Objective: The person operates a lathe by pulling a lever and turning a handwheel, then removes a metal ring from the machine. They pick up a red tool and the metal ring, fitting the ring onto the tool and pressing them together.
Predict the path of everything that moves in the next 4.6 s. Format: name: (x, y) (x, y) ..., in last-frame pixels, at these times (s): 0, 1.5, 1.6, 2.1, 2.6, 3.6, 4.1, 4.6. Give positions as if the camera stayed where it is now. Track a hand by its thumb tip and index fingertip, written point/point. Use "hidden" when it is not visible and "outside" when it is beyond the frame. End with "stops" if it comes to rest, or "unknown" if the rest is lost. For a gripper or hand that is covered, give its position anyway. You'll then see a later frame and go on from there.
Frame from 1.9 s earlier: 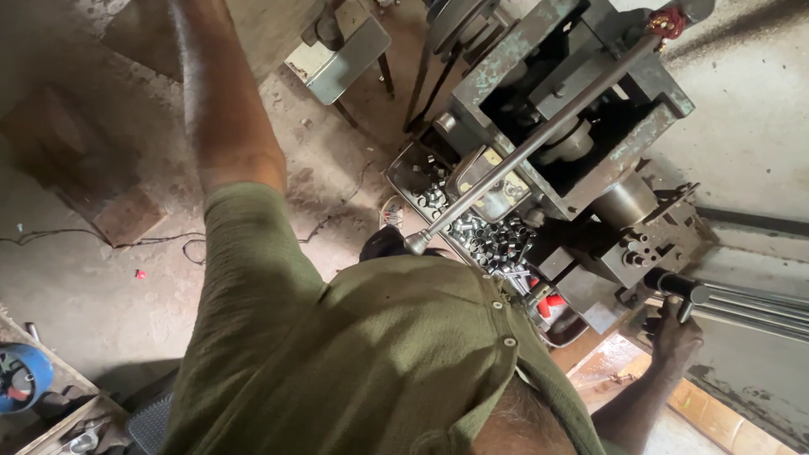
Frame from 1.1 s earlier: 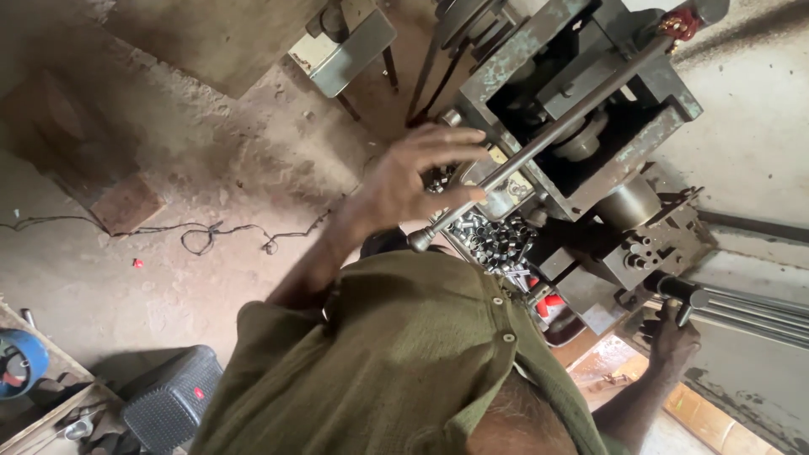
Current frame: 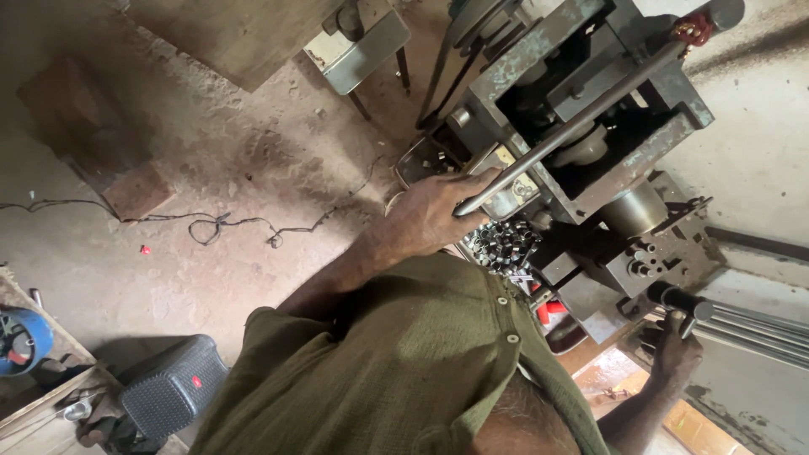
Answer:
long steel lever with knob end: (573, 126) (546, 132) (546, 132) (546, 132) (546, 132) (546, 132) (525, 151) (510, 148)
left hand: (487, 219)/(494, 168) (443, 139)/(445, 118) (418, 102)/(414, 81) (408, 77)/(411, 60) (401, 41)/(411, 27) (440, 196)/(414, 144) (448, 162)/(418, 148) (449, 162)/(428, 142)
right hand: (677, 312)/(662, 322) (675, 309)/(668, 314) (677, 311)/(677, 311) (688, 312)/(680, 317) (688, 318)/(674, 323) (630, 267)/(627, 277) (619, 293)/(625, 293) (618, 299)/(621, 304)

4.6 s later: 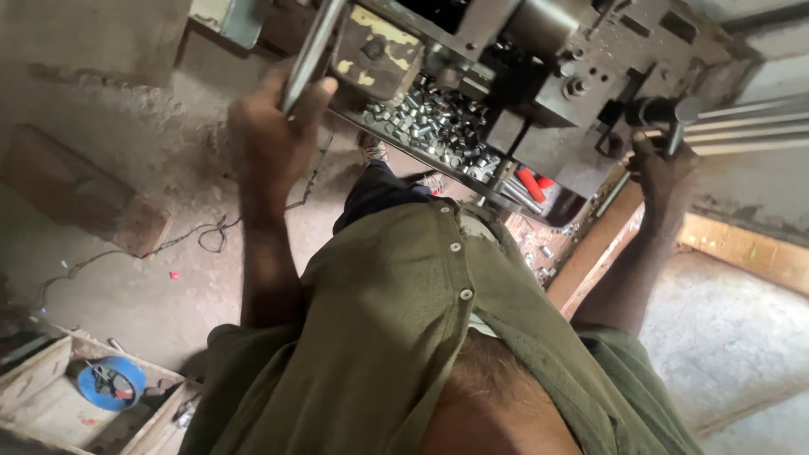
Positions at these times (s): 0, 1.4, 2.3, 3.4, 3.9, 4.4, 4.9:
long steel lever with knob end: (321, 32) (337, 11) (341, 16) (386, 3) outside outside outside
left hand: (328, 83)/(303, 70) (332, 92)/(310, 118) (333, 91)/(312, 118) (330, 87)/(316, 74) (299, 88)/(300, 91) (117, 60)/(163, 61) (78, 59)/(114, 44)
right hand: (642, 134)/(650, 138) (678, 133)/(668, 139) (674, 135)/(664, 143) (666, 153)/(685, 148) (667, 161)/(687, 155) (656, 166)/(673, 164) (659, 171)/(677, 169)

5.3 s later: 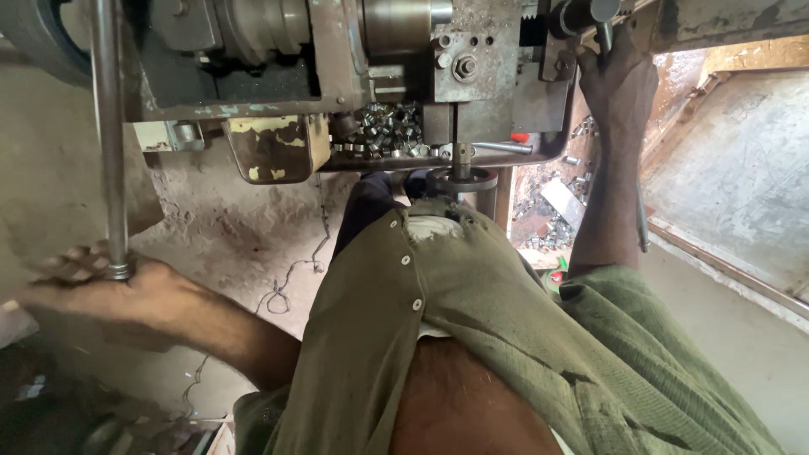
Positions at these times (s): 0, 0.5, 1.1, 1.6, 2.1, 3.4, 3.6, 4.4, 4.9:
long steel lever with knob end: (109, 116) (113, 106) (107, 100) (120, 90) (135, 89) (122, 99) (123, 99) (117, 106) (109, 99)
round metal handwheel: (461, 179) (461, 179) (461, 179) (461, 179) (493, 186) (491, 184) (490, 187) (493, 180) (492, 179)
left hand: (38, 300)/(52, 267) (78, 294)/(0, 288) (2, 323)/outside (7, 321)/(29, 283) (17, 320)/(51, 289) (9, 320)/(47, 289) (10, 321)/(39, 286) (11, 339)/(22, 306) (134, 304)/(8, 331)
right hand: (583, 48)/(605, 34) (588, 54)/(622, 46) (605, 61)/(631, 54) (593, 169)/(590, 171) (466, 203)/(460, 189) (502, 214)/(495, 223) (505, 201)/(501, 202) (478, 208)/(466, 208) (517, 194)/(490, 199)

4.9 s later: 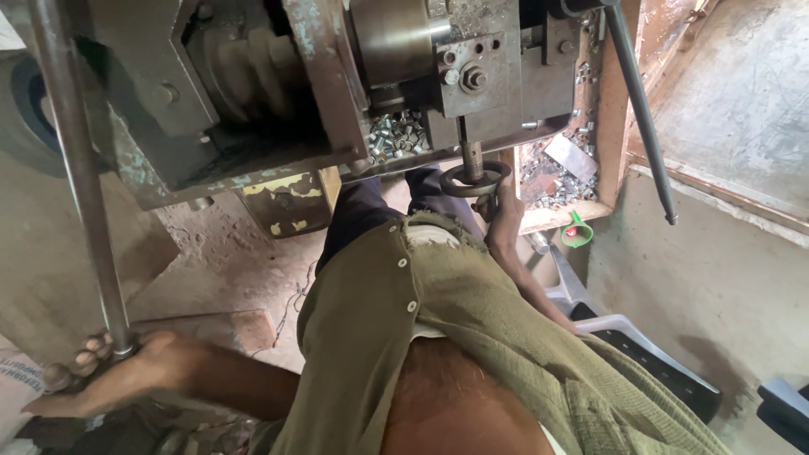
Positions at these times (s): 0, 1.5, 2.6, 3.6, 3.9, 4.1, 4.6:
long steel lever with knob end: (80, 164) (87, 179) (91, 169) (99, 170) (99, 175) stops
left hand: (152, 357)/(44, 403) (41, 413)/(43, 376) (64, 415)/(52, 383) (165, 350)/(44, 405) (110, 395)/(22, 429) (163, 362)/(49, 407) (94, 408)/(25, 420)
right hand: (508, 180)/(482, 188) (533, 170)/(506, 194) (462, 191)/(463, 192) (461, 201)/(460, 195) (523, 179)/(495, 191) (535, 178)/(499, 195) (545, 176)/(513, 201)

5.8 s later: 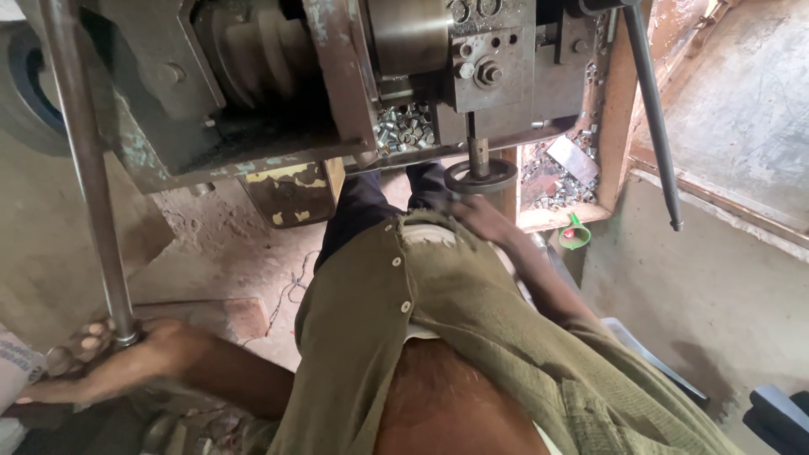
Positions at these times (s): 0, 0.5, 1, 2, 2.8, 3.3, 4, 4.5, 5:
long steel lever with knob end: (89, 158) (81, 156) (77, 159) (73, 161) (65, 144) (77, 133) stops
left hand: (106, 385)/(27, 401) (149, 335)/(31, 392) (152, 338)/(26, 397) (36, 397)/(5, 385) (88, 374)/outside (33, 394)/(27, 368) (12, 396)/(30, 357) (26, 392)/(29, 358) (29, 392)/(33, 355)
right hand: (467, 196)/(459, 201) (465, 195)/(469, 182) (470, 194)/(462, 189) (539, 173)/(498, 191) (481, 181)/(478, 185) (460, 179)/(455, 176) (466, 194)/(459, 195) (533, 176)/(500, 199) (540, 169)/(507, 195)

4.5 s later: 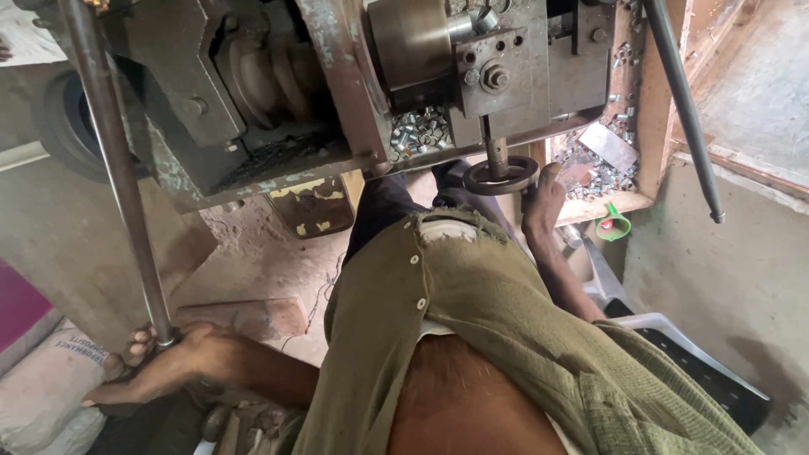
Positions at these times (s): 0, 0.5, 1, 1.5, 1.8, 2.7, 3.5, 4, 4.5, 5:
long steel lever with knob end: (119, 161) (117, 157) (121, 157) (127, 160) (115, 161) (118, 165) (128, 183) (133, 182) (146, 183) (126, 177)
left hand: (90, 393)/(92, 362) (92, 393)/(95, 359) (93, 388)/(94, 369) (112, 404)/(103, 373) (85, 395)/(114, 351) (82, 394)/(98, 357) (185, 342)/(86, 393) (161, 354)/(84, 387) (157, 333)/(105, 399) (147, 363)/(76, 393)
right hand: (558, 168)/(525, 194) (566, 160)/(533, 188) (472, 186)/(469, 186) (502, 182)/(492, 181) (480, 179)/(474, 175) (560, 163)/(522, 176) (575, 155)/(526, 171) (481, 178)/(474, 176) (496, 179)/(490, 166) (502, 182)/(495, 169)

